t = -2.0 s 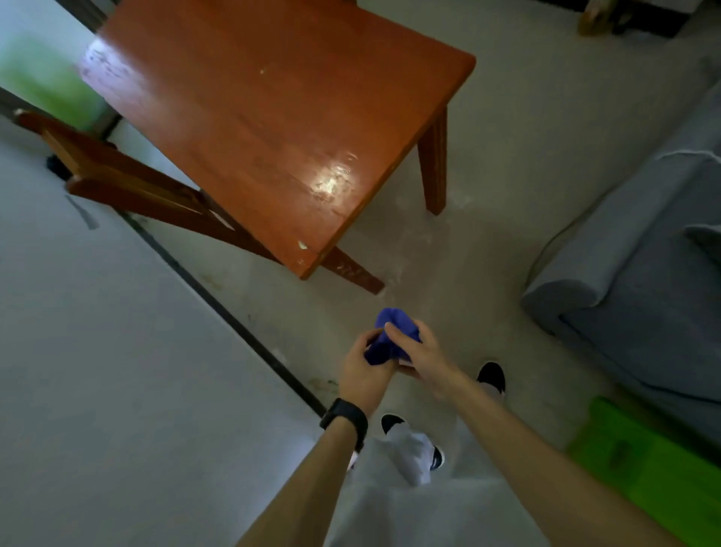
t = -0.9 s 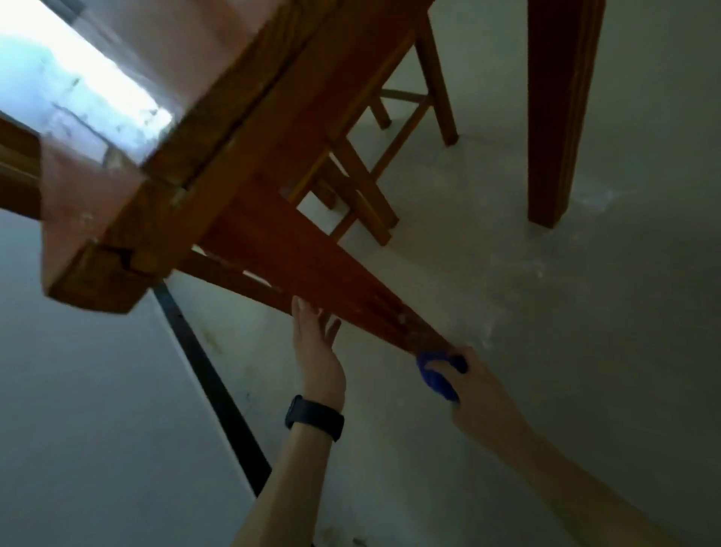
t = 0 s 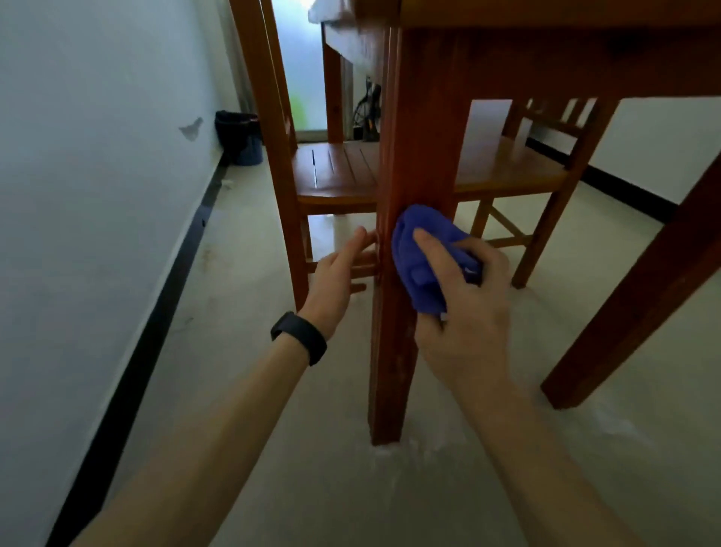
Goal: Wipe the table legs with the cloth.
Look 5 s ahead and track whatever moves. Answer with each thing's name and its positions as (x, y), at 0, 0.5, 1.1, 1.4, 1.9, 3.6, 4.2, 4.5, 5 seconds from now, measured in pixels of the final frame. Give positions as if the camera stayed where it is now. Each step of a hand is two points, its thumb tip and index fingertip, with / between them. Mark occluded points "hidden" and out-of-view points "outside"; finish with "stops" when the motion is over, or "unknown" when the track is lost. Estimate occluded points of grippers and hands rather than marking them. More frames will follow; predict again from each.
blue cloth: (431, 258) (452, 284) (410, 363) (392, 444) (508, 200) (416, 387) (395, 423) (403, 442) (383, 438)
left hand: (363, 229)/(386, 236) (378, 240)/(390, 233) (374, 251)/(386, 243) (378, 263)/(389, 245) (407, 230)/(387, 179) (421, 258)/(389, 212) (400, 277)/(369, 235) (395, 295)/(381, 276) (385, 289)/(386, 277)
right hand: (416, 301)/(433, 232) (438, 313)/(459, 264) (407, 375)/(419, 347) (369, 451)/(394, 438) (499, 206)/(522, 172) (422, 404)/(427, 381) (391, 434)/(397, 423) (402, 438)/(397, 438) (385, 428)/(376, 433)

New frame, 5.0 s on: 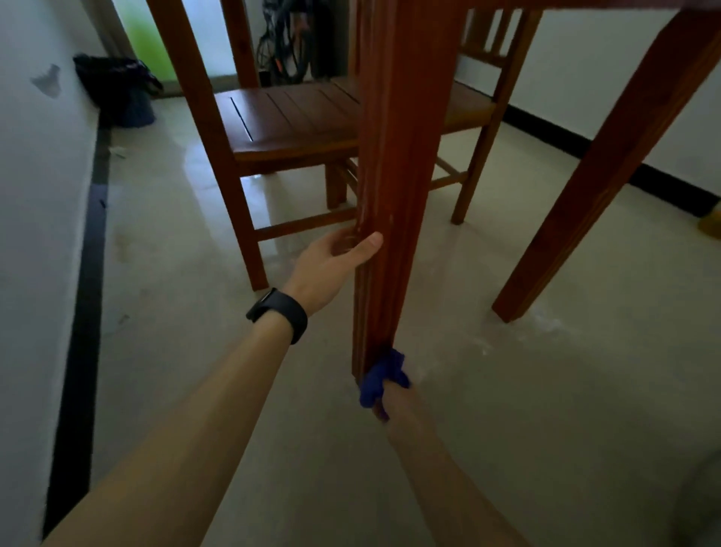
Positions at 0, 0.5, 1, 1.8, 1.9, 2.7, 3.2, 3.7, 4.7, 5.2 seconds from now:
blue cloth: (383, 378) (370, 339) (290, 140) outside (374, 119) (358, 319) (356, 367) (373, 417) (326, 282) (347, 310)
left hand: (377, 233)/(367, 223) (372, 275)/(357, 288) (278, 110)/(248, 97) outside (408, 133)/(360, 71) (371, 323)/(355, 298) (363, 364)/(355, 346) (368, 405)/(366, 397) (340, 258)/(348, 258) (349, 299)/(359, 301)
right hand: (383, 369)/(375, 375) (364, 346)/(369, 336) (408, 199)/(420, 174) (432, 147)/(404, 150) (442, 154)/(412, 151) (393, 220)/(416, 193) (371, 282)/(397, 264) (354, 298)/(386, 281) (358, 134)/(429, 84) (353, 213)/(425, 202)

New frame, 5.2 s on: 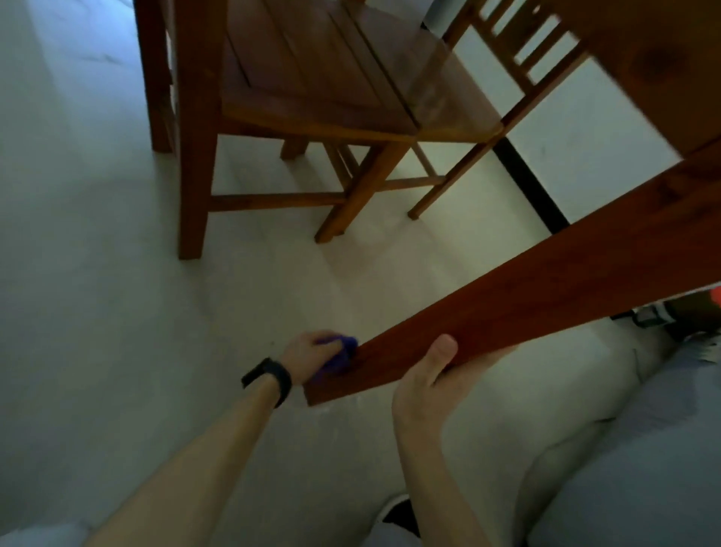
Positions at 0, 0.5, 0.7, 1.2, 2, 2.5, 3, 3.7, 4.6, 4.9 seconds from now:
blue cloth: (339, 354) (330, 352) (276, 460) (361, 432) (436, 405) (384, 423) (385, 396) (535, 332) (652, 274) (526, 312)
left hand: (344, 342)/(353, 344) (335, 339)/(337, 348) (302, 425)/(292, 429) (357, 407)/(364, 402) (556, 349)/(488, 252) (540, 337)/(487, 260) (514, 328)/(493, 279) (533, 376)/(508, 378) (707, 240)/(679, 192) (696, 239)/(677, 194)
right hand: (451, 332)/(512, 322) (415, 343)/(461, 340) (415, 337)/(473, 336) (352, 429)/(377, 412) (427, 405)/(451, 379) (368, 420)/(369, 413) (388, 384)/(379, 375) (546, 325)/(535, 311) (641, 278)/(669, 268) (505, 315)/(548, 310)

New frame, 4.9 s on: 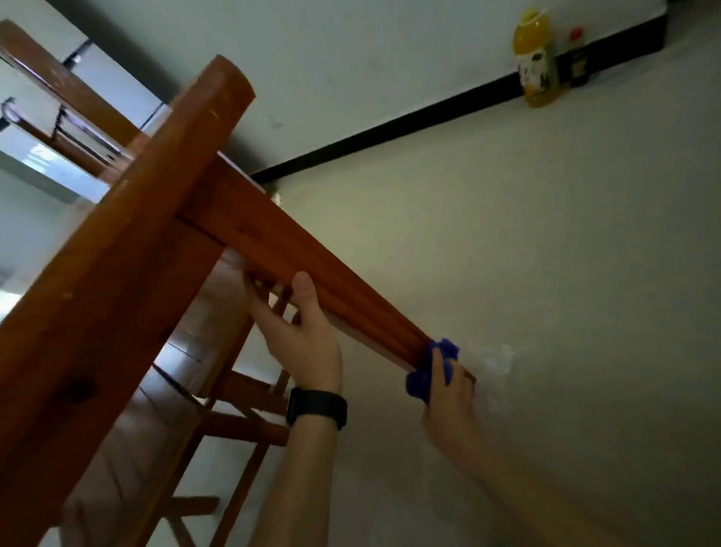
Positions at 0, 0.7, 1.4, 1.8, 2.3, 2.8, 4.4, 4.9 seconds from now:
blue cloth: (431, 369) (444, 374) (323, 234) (422, 433) (243, 333) (432, 394) (288, 218) (333, 233)
left hand: (299, 276)/(248, 268) (350, 297)/(297, 299) (366, 315)/(319, 294) (406, 406)/(388, 388) (235, 330)/(192, 320) (411, 384)/(418, 385) (267, 255)/(230, 276) unknown
right hand: (424, 392)/(442, 342) (441, 401)/(456, 360) (316, 257)/(328, 194) (416, 440)/(410, 406) (335, 275)/(337, 241) (376, 302)/(370, 296) (304, 236)/(265, 209) (337, 232)/(323, 228)

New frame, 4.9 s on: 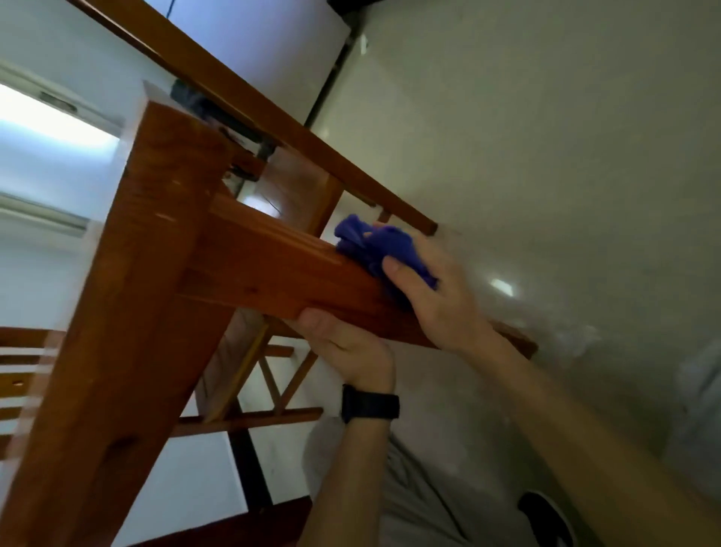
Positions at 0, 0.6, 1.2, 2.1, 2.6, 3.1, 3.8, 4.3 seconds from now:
blue cloth: (381, 253) (515, 299) (549, 310) (476, 408) (363, 359) (434, 359) (483, 317) (513, 344)
right hand: (386, 255)/(370, 241) (505, 300)/(509, 293) (550, 319)/(551, 315) (473, 374)/(460, 386) (407, 339)/(390, 314) (406, 346)/(402, 312) (483, 310)/(491, 297) (520, 341)/(522, 324)

